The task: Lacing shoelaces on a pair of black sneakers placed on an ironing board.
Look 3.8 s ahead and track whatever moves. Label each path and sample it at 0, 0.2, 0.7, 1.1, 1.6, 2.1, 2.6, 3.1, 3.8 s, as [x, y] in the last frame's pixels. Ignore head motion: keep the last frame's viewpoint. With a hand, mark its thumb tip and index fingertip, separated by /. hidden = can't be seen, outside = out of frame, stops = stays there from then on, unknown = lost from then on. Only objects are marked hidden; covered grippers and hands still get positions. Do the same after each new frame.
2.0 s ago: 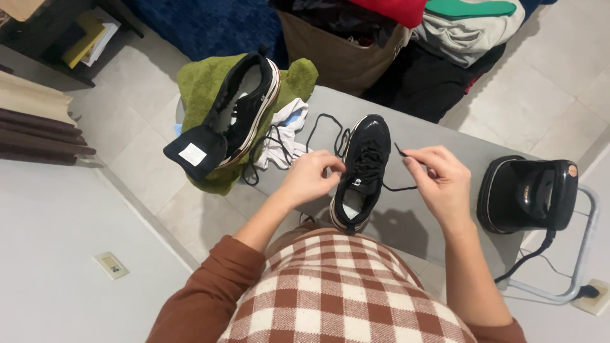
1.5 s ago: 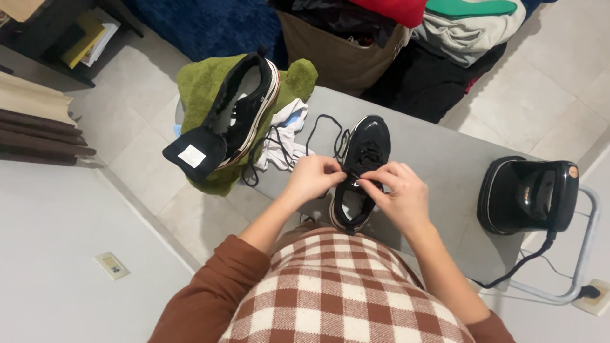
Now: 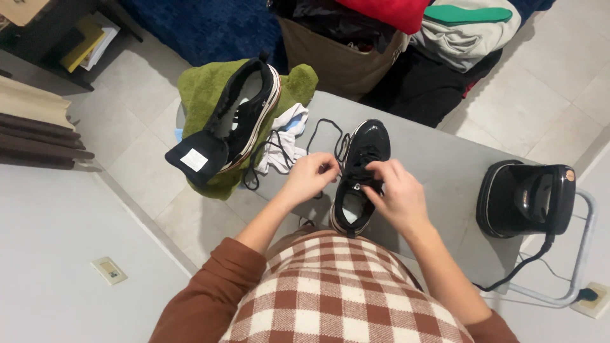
black shoelace: [353, 171] [349, 170] [359, 175] [364, 174] [363, 174] [371, 174] [394, 174] [388, 181] [370, 168]
left hand: [336, 170]/[335, 171] [332, 166]/[330, 164] [348, 182]/[347, 178] [355, 188]/[354, 183] [349, 180]/[348, 176] [346, 176]/[339, 171] [357, 183]/[357, 171] [353, 182]/[359, 175] [366, 170]/[366, 168]
right hand: [363, 188]/[368, 170] [370, 190]/[378, 160] [366, 192]/[374, 160] [366, 193]/[374, 163] [367, 193]/[378, 163] [383, 186]/[391, 176] [427, 166]/[430, 160] [397, 180]/[411, 159] [373, 181]/[375, 168]

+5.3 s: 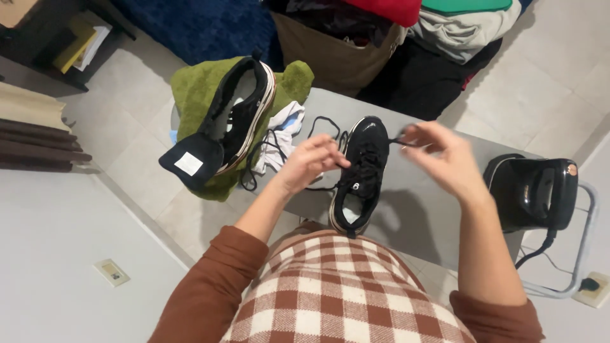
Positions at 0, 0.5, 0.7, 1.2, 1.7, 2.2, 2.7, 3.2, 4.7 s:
black sneaker: [360, 175] [358, 173] [357, 174] [358, 175] [358, 175] [352, 171] [345, 171] [339, 170] [358, 173]
black shoelace: [374, 156] [370, 162] [380, 165] [393, 163] [362, 163] [384, 179] [363, 171] [342, 168] [383, 189]
left hand: [330, 148]/[333, 151] [354, 183]/[355, 159] [349, 180]/[350, 164] [342, 176]/[347, 163] [343, 176]/[346, 165] [324, 168]/[335, 157] [309, 169]/[325, 162] [325, 168]/[324, 165] [362, 170]/[359, 167]
right hand: [409, 147]/[411, 135] [383, 155]/[382, 155] [402, 149]/[403, 148] [428, 147]/[434, 150] [365, 172]/[368, 166] [421, 140]/[421, 141] [357, 180]/[371, 156] [336, 189]/[338, 181] [403, 166]/[403, 155]

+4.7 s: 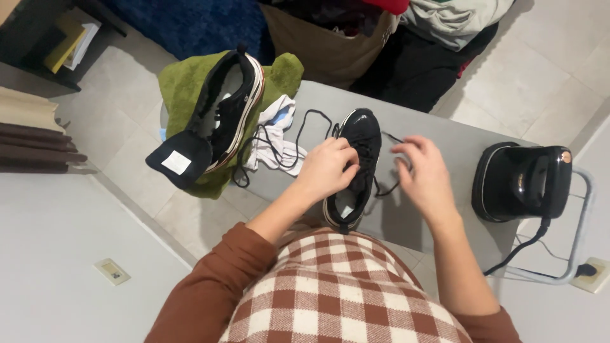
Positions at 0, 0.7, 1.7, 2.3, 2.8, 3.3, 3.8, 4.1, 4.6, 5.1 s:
black shoelace: [379, 186] [379, 166] [330, 146] [383, 157] [407, 160] [364, 161] [332, 135] [321, 130] [362, 148] [417, 158]
left hand: [358, 167]/[354, 164] [347, 175]/[351, 163] [296, 117]/[293, 125] [343, 173]/[351, 140] [337, 174]/[353, 153] [360, 165]/[355, 158] [319, 108]/[330, 93] [302, 111]/[299, 105] [343, 168]/[349, 146] [333, 165]/[350, 145]
right hand: [399, 162]/[399, 151] [387, 133]/[390, 130] [363, 165]/[367, 157] [432, 128]/[431, 120] [478, 129]/[483, 113] [364, 183]/[378, 140] [363, 183]/[364, 145] [367, 183]/[357, 159] [385, 141]/[382, 143] [526, 115]/[501, 118]

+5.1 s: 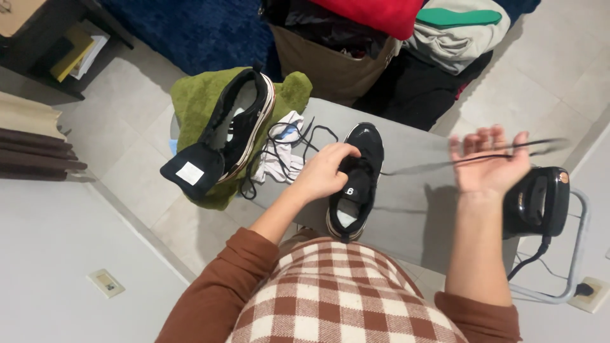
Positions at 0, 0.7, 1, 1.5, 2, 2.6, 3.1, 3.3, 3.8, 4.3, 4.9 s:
black shoelace: [419, 169] [376, 152] [332, 134] [318, 150] [364, 153] [439, 162] [435, 174] [435, 176] [387, 166] [406, 154] [404, 154]
left hand: [338, 173]/[355, 154] [358, 151]/[357, 150] [291, 93]/[296, 104] [279, 111]/[271, 111] [347, 170]/[358, 142] [337, 165]/[351, 151] [369, 161]/[374, 156] [365, 147]/[365, 144] [366, 146]/[368, 143] [354, 144]/[358, 140] [403, 143]/[412, 134]
right hand: [524, 132]/[500, 133] [367, 183]/[376, 149] [369, 181]/[375, 149] [369, 179]/[363, 156] [386, 152]/[387, 153] outside/[607, 142] [381, 169]/[383, 158] [373, 175]/[381, 157] [387, 149]/[386, 159] [445, 140]/[440, 151] [419, 141]/[421, 137]

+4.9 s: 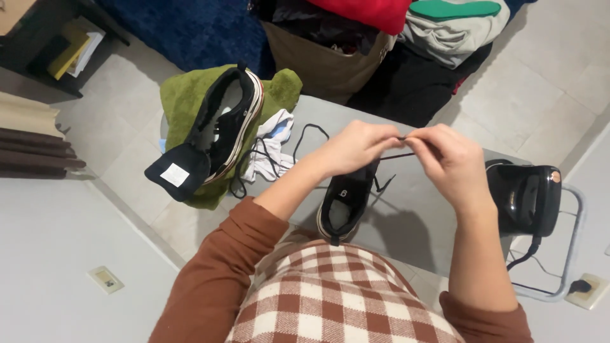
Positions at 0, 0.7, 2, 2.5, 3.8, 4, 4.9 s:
black sneaker: [348, 186] [348, 186] [352, 185] [355, 187] [359, 191] [358, 190] [358, 197]
black shoelace: [396, 154] [393, 109] [357, 145] [358, 145] [366, 148] [365, 148] [358, 147]
left hand: [394, 143]/[403, 134] [311, 90]/[318, 98] [351, 181]/[361, 167] [357, 184]/[367, 170] [378, 184]/[376, 180] [378, 183]/[376, 179] [377, 189]/[371, 180]
right hand: [410, 142]/[412, 137] [451, 123]/[442, 127] [403, 165]/[401, 154] [405, 170]/[403, 160] [397, 181]/[396, 175] [391, 183]/[392, 176] [390, 163]/[384, 160]

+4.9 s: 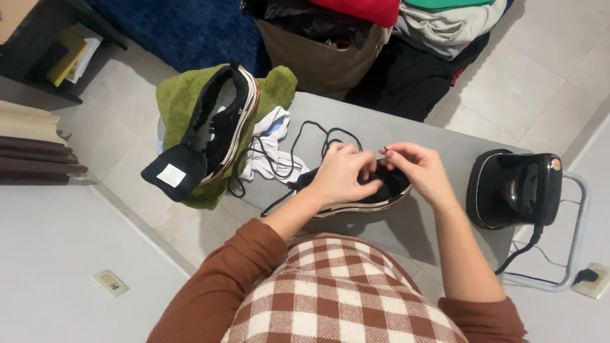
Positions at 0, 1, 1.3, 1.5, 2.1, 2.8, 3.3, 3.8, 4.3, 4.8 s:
black sneaker: [355, 191] [352, 187] [352, 185] [352, 185] [353, 186] [356, 159] [349, 161] stops
black shoelace: [356, 141] [354, 137] [355, 137] [354, 136] [355, 137] [349, 123] [381, 162] [453, 188] [385, 168] [400, 198]
left hand: [375, 182]/[368, 173] [367, 186]/[364, 179] [366, 181]/[361, 173] [366, 179]/[360, 171] [367, 180]/[362, 170] [367, 162]/[366, 162] [364, 161]/[365, 161] [366, 169]/[362, 162] [354, 161]/[365, 158] [341, 154]/[356, 149]
right hand: [388, 156]/[382, 154] [380, 175]/[375, 170] [376, 171]/[370, 170] [376, 172]/[370, 172] [376, 173]/[368, 169] [368, 173]/[379, 165] [407, 167]/[402, 169] [607, 229]/[597, 233] [381, 173]/[388, 165] [431, 235]/[434, 241]

